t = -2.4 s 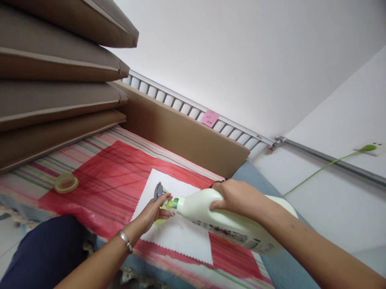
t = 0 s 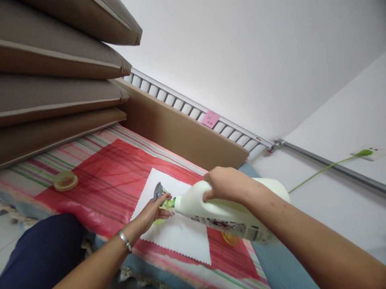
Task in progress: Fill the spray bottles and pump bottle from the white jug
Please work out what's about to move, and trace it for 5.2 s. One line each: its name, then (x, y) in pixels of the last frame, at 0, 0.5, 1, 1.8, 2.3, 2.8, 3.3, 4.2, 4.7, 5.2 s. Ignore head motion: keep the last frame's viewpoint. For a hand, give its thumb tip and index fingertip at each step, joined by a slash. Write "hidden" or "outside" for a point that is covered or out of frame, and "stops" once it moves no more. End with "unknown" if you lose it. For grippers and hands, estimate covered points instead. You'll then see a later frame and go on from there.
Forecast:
white jug with green spout: (229, 213) (227, 207) (223, 203) (217, 191) (219, 186) (213, 220) (201, 180) (193, 174) stops
round yellow spray bottle: (160, 218) (159, 218) (158, 218) (157, 218) (158, 218) (158, 214) (165, 210) stops
grey trigger spray head: (159, 190) (158, 190) (157, 191) (156, 191) (157, 191) (151, 188) (156, 190) (162, 160) (179, 168) (175, 188)
left hand: (167, 194)/(171, 194) (166, 194)/(170, 194) (165, 193)/(169, 194) (164, 193)/(169, 194) (165, 193)/(169, 195) (161, 191)/(164, 191) (165, 192)/(167, 193) (169, 167)/(174, 168) (188, 177)/(185, 180) (181, 194)/(175, 197)
right hand: (206, 199)/(211, 190) (203, 197)/(207, 187) (199, 195)/(202, 183) (191, 192)/(193, 179) (191, 192)/(192, 181) (208, 200)/(210, 194) (209, 177)/(210, 179) (206, 216)/(208, 211) (204, 240)/(204, 233) (200, 226)/(198, 219)

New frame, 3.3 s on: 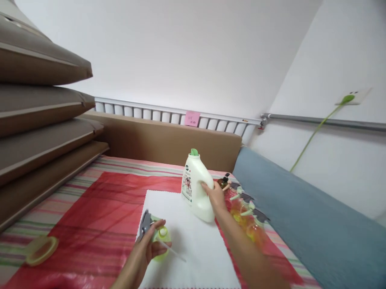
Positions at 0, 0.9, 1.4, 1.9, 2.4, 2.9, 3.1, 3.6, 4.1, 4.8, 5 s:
white jug with green spout: (198, 188) (189, 183) stops
grey trigger spray head: (145, 223) (133, 190) (156, 192) (165, 212) (166, 210) (165, 208) (163, 208) (161, 215) (160, 217) stops
left hand: (155, 222)/(161, 220) (142, 196)/(154, 193) (169, 199)/(169, 202) (173, 218)/(169, 223) (168, 225)/(169, 225) (167, 237)/(162, 216) (167, 242)/(163, 224) (168, 244)/(164, 223) (168, 238)/(164, 226) (168, 232)/(167, 227) (169, 236)/(167, 227)
right hand: (203, 183)/(206, 184) (213, 230)/(216, 222) (219, 265)/(218, 253) (205, 252)/(202, 241) (161, 217)/(164, 196) (167, 212)/(163, 198) (164, 212)/(161, 197) (163, 220)/(161, 214) (160, 223)/(163, 222) (159, 225)/(164, 225) (160, 225)/(164, 225)

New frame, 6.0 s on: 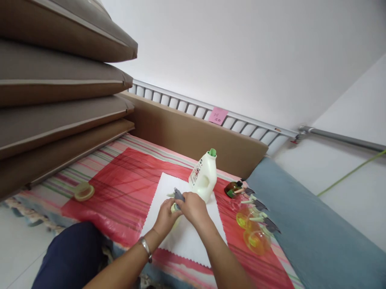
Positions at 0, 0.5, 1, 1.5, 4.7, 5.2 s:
round yellow spray bottle: (174, 221) (173, 221) (174, 222) (170, 221) (273, 269) (273, 269)
grey trigger spray head: (179, 195) (180, 196) (181, 196) (179, 193) (294, 258) (294, 258)
white cloth with zigzag edge: (183, 230) (183, 230) (183, 230) (183, 230) hidden (187, 223)
right hand: (178, 200)/(182, 202) (179, 200)/(182, 203) (180, 199)/(184, 205) (179, 197)/(183, 200) (209, 236)/(213, 226) unknown

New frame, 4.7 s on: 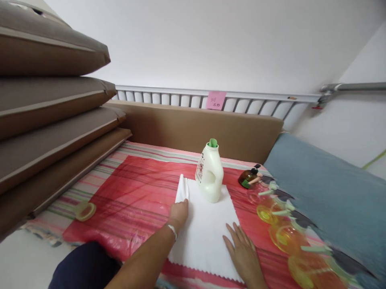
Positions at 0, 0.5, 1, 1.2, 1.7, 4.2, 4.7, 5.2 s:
white jug with green spout: (209, 172) (209, 172) (209, 172) (209, 172) (209, 172) (206, 172) (140, 159) (131, 159)
white cloth with zigzag edge: hidden (198, 226) (197, 223) (194, 221) (191, 213) stops

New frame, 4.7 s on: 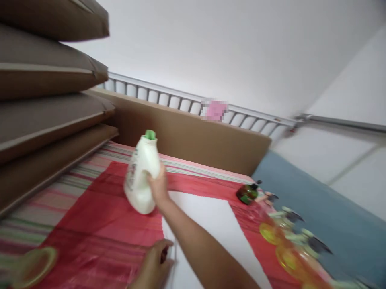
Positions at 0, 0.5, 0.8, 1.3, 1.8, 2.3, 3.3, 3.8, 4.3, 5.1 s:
white jug with green spout: (142, 174) (129, 174) (132, 172) stops
white cloth with zigzag edge: (211, 233) (211, 233) (211, 233) (211, 233) (211, 233) (197, 244) (322, 272) (233, 251) (210, 245) (209, 255)
left hand: (169, 262)/(173, 247) (165, 243)/(162, 242) (166, 234)/(160, 211) (166, 213)/(158, 180) (161, 231)/(160, 230) (163, 274)/(162, 263) (182, 180)/(168, 173) (236, 158)/(230, 156) (155, 230)/(151, 224) (145, 255)/(138, 241)
right hand: (145, 173)/(155, 162) (128, 192)/(148, 171) (208, 229)/(220, 208) (243, 225)/(260, 200) (188, 203)/(185, 190) (167, 194)/(169, 191) outside (295, 282)/(291, 279) (253, 273)/(253, 274) outside

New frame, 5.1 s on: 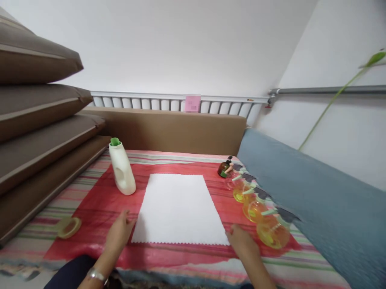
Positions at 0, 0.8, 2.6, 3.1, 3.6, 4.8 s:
left hand: (136, 216)/(132, 210) (153, 221)/(150, 210) (140, 200)/(136, 191) unknown
right hand: (225, 228)/(225, 228) (209, 224)/(210, 214) (204, 237)/(205, 223) (203, 235)/(205, 221) (204, 200)/(206, 194) (203, 181)/(206, 179)

